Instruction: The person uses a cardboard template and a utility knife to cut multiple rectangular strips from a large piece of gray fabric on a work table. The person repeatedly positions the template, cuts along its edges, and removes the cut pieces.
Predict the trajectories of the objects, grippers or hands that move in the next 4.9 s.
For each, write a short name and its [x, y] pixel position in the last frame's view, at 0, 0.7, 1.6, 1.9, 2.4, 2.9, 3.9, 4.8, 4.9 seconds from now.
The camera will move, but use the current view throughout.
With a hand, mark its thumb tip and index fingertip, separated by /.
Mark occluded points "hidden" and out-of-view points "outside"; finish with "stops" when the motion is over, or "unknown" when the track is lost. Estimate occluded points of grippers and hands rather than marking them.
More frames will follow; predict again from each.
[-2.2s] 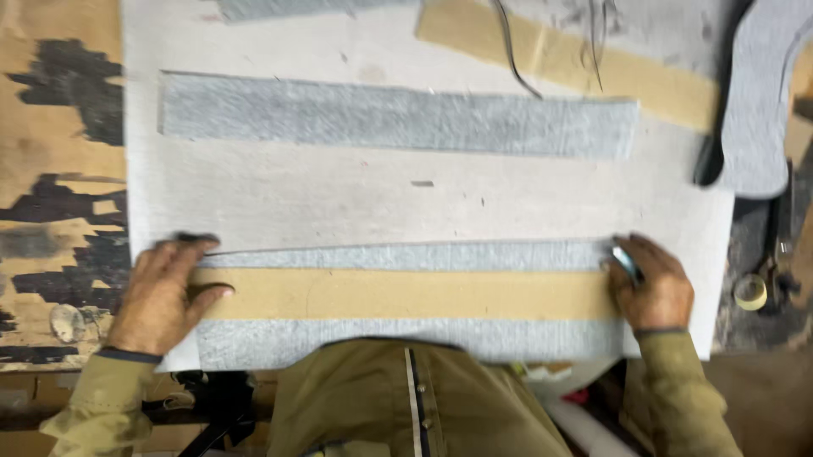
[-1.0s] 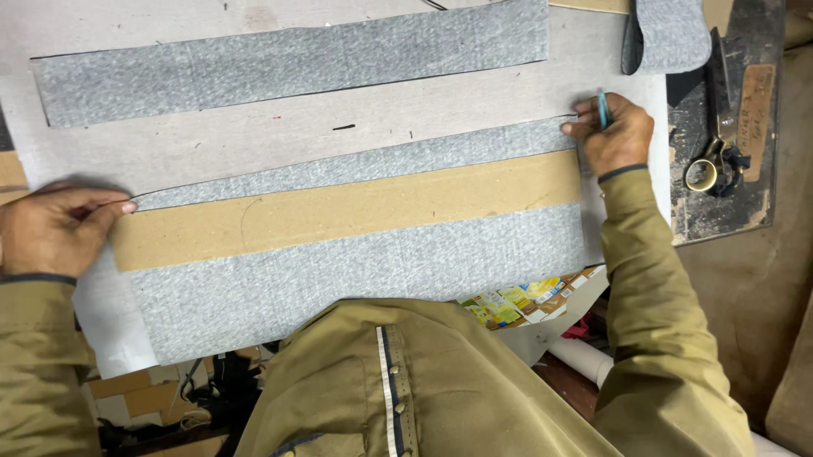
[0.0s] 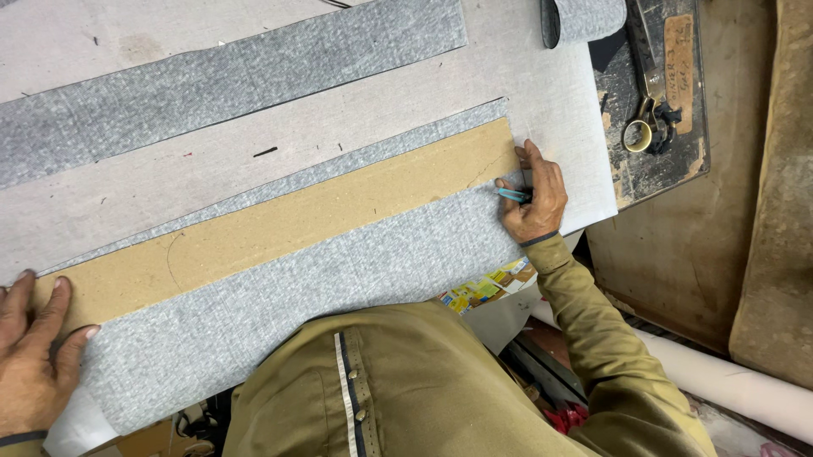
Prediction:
long tan cardboard template: [290, 222] [289, 226] [313, 212] [309, 208] [309, 215] [281, 236] [280, 235] [269, 233] [272, 232]
blue utility knife: [512, 194] [509, 198] [513, 186] [512, 179] [511, 182] [507, 196] hidden [327, 183] [355, 178]
left hand: [93, 330]/[63, 289] [93, 331]/[65, 295] [103, 321]/[55, 294] [100, 317]/[52, 293] [92, 324]/[50, 298] [90, 331]/[57, 317] [173, 286]/[42, 296] [262, 261]/[254, 221] [297, 254]/[298, 217]
right hand: [504, 179]/[530, 142] [503, 186]/[515, 158] [500, 181]/[515, 161] [497, 174]/[515, 148] [495, 180]/[510, 154] [485, 191]/[541, 147] [133, 252]/[91, 250] [326, 196]/[303, 192] [364, 191]/[340, 183]

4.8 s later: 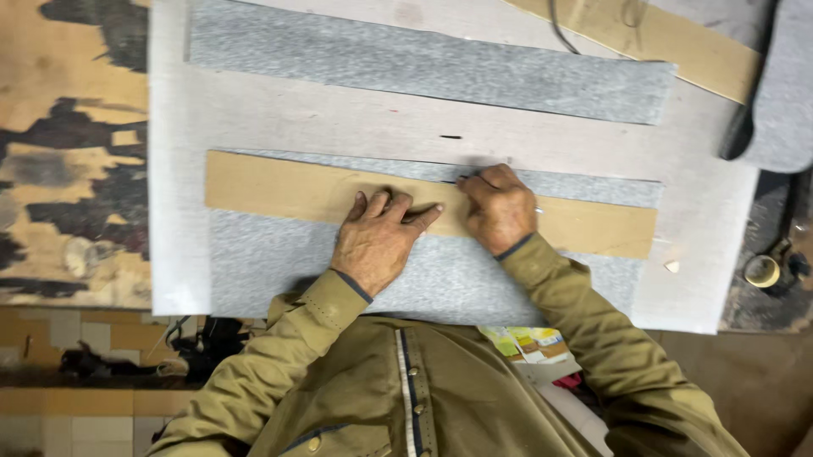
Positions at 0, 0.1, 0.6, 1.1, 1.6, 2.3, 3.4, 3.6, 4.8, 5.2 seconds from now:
long tan cardboard template: [429, 207] [433, 207] [440, 212] [435, 217] [404, 210] [451, 223] [460, 263] [460, 263] [460, 263] [432, 268]
blue utility knife: [489, 188] [509, 195] outside [571, 240] [330, 225] [566, 260] [771, 194] outside [496, 264] [537, 271]
rectangular gray fabric strip: hidden hidden hidden hidden hidden hidden [628, 327] [505, 148] [429, 64] [429, 64]
tapered gray fabric offcut: hidden hidden hidden hidden hidden hidden [494, 178] [494, 178] [364, 303] hidden
left hand: [400, 228]/[414, 191] [431, 236]/[448, 205] [406, 230]/[429, 211] [323, 185]/[296, 174] [326, 186]/[280, 169] [460, 212]/[492, 219] [368, 258]/[369, 232] [268, 155]/[270, 150] [292, 334]/[287, 337] [240, 363]/[237, 364]
right hand: [479, 198]/[465, 186] [510, 209]/[495, 193] [734, 238]/[717, 231] [265, 210]/[240, 197] [291, 230]/[271, 210] [574, 273]/[557, 252] outside [757, 162]/[777, 181] [472, 272]/[480, 242] [519, 302]/[534, 251]

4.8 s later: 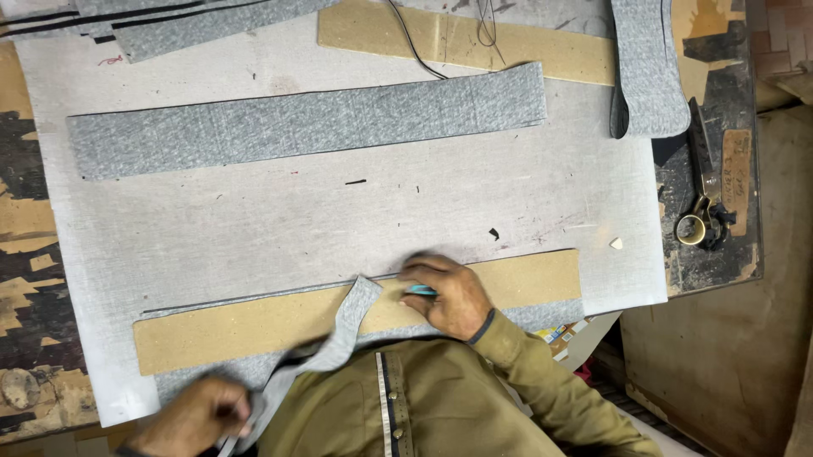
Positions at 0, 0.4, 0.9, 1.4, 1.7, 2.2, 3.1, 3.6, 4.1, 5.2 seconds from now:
long tan cardboard template: [365, 311] [363, 310] [371, 239] [374, 236] [374, 236] [374, 236] [486, 163] [434, 223] [389, 274] [338, 256]
blue utility knife: [420, 291] [466, 286] [536, 239] [598, 282] [636, 271] [605, 186] hidden hidden hidden [562, 240]
large gray fabric sheet: [387, 335] [387, 335] [366, 315] [371, 316] [366, 317] [370, 284] [369, 288] [364, 286] [375, 305] [375, 305]
left hand: [253, 408]/[249, 412] [214, 450]/[212, 452] [202, 359]/[176, 324] [178, 353]/[166, 356] [129, 352]/[124, 363] [155, 263]/[141, 257] [136, 257]/[122, 249] [131, 258]/[118, 251] [21, 357]/[85, 251] [186, 320]/[129, 290]
right hand: [401, 304]/[401, 274] [458, 319]/[458, 268] [513, 249]/[538, 220] [566, 279]/[577, 286] [591, 267]/[608, 268] [562, 197]/[582, 183] [693, 154]/[691, 157] unknown

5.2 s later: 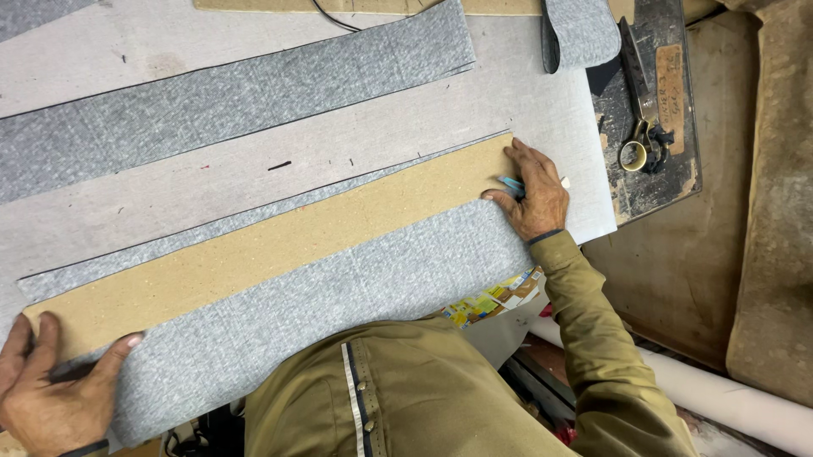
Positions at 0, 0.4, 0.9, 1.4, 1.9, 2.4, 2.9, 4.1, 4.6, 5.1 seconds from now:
long tan cardboard template: [290, 241] [294, 250] [299, 252] [301, 247] [296, 246] [294, 245] [343, 217] [278, 246] [295, 247] [280, 244]
left hand: [128, 344]/[47, 327] [117, 359]/[53, 343] [114, 361]/[53, 333] [119, 377]/[91, 342] [128, 365]/[98, 348] [124, 366]/[77, 342] [140, 348]/[83, 326] [117, 360]/[60, 344] unknown
right hand: [482, 198]/[510, 149] [485, 198]/[511, 143] [488, 196]/[548, 126] [490, 197]/[508, 147] [490, 196]/[524, 139] [491, 195]/[506, 150] [489, 184]/[504, 152] [490, 196]/[536, 141] [489, 197]/[529, 143] [491, 195]/[507, 154]

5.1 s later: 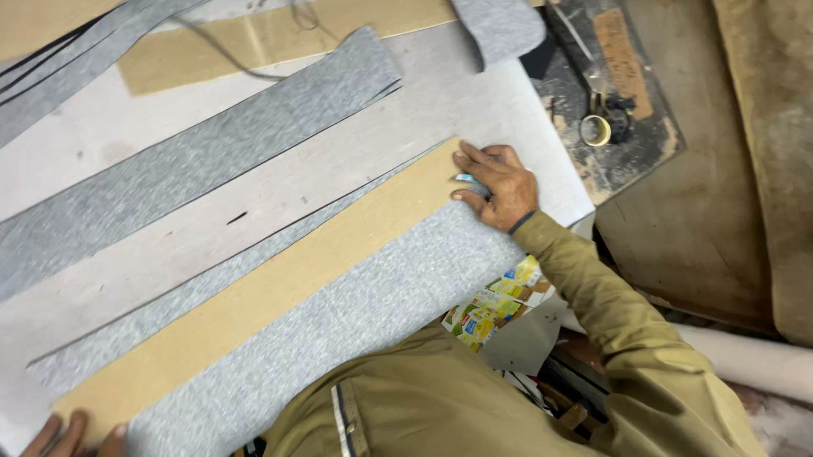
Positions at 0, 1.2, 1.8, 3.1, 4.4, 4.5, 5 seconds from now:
long tan cardboard template: [277, 286] [307, 256] [281, 293] [310, 264] [290, 285] [283, 283] [334, 327]
blue utility knife: [467, 179] [144, 334] [332, 218] [156, 403] [496, 165] [501, 162] [459, 164]
left hand: [118, 410]/[76, 414] [189, 374]/[136, 384] [299, 296]/[295, 253] [177, 329]/[156, 340] [289, 262]/[337, 224] [289, 267]/[330, 216] [351, 326]/[313, 250]
right hand: [453, 198]/[458, 155] [122, 362]/[96, 363] [341, 230]/[310, 225] [121, 432]/[80, 439] [514, 170]/[492, 165] [521, 164]/[502, 161] [445, 197]/[447, 189]

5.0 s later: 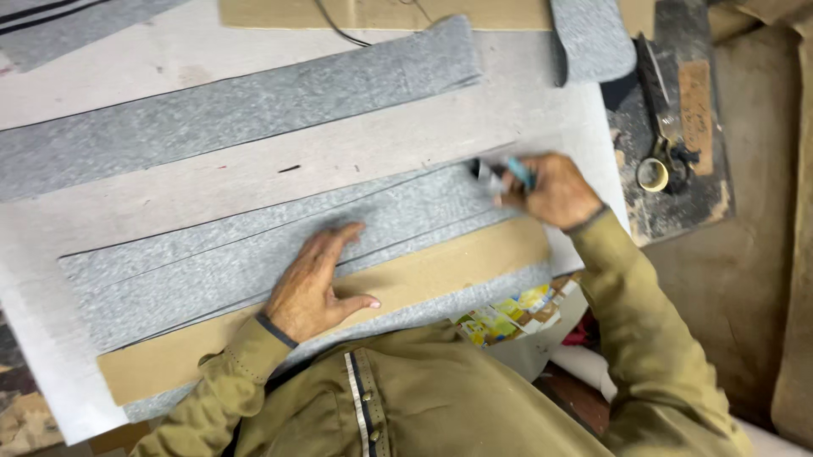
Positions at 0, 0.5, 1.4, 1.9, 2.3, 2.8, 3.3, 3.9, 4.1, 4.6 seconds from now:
long tan cardboard template: [349, 298] [349, 298] [349, 298] [349, 298] [338, 297] [320, 287] [236, 198] stops
blue utility knife: [518, 173] [644, 100] [443, 165] outside [449, 257] [431, 232] [550, 175] [561, 229] [585, 224] [547, 166]
large gray fabric sheet: [368, 328] [368, 328] [368, 328] [368, 328] [368, 328] [368, 328] [368, 328] [329, 311] [323, 311] [304, 286]
rectangular gray fabric strip: [299, 254] [367, 199] [221, 111] stops
tapered gray fabric offcut: [248, 225] [248, 225] [258, 218] outside outside hidden hidden hidden hidden hidden
left hand: [374, 304]/[358, 220] [175, 299]/[185, 284] [160, 259]/[149, 235] outside [175, 360]/[157, 287] [139, 321]/[148, 309] [107, 314]/[82, 286] [116, 378]/[99, 371] [102, 383]/[91, 381] [78, 290]/[51, 291]
right hand: [496, 201]/[499, 194] [580, 112]/[594, 106] [428, 183]/[433, 168] outside [422, 268]/[408, 221] [418, 241]/[418, 224] [535, 177]/[544, 162] [530, 226]/[541, 222] [540, 226]/[550, 225] [507, 173]/[520, 168]

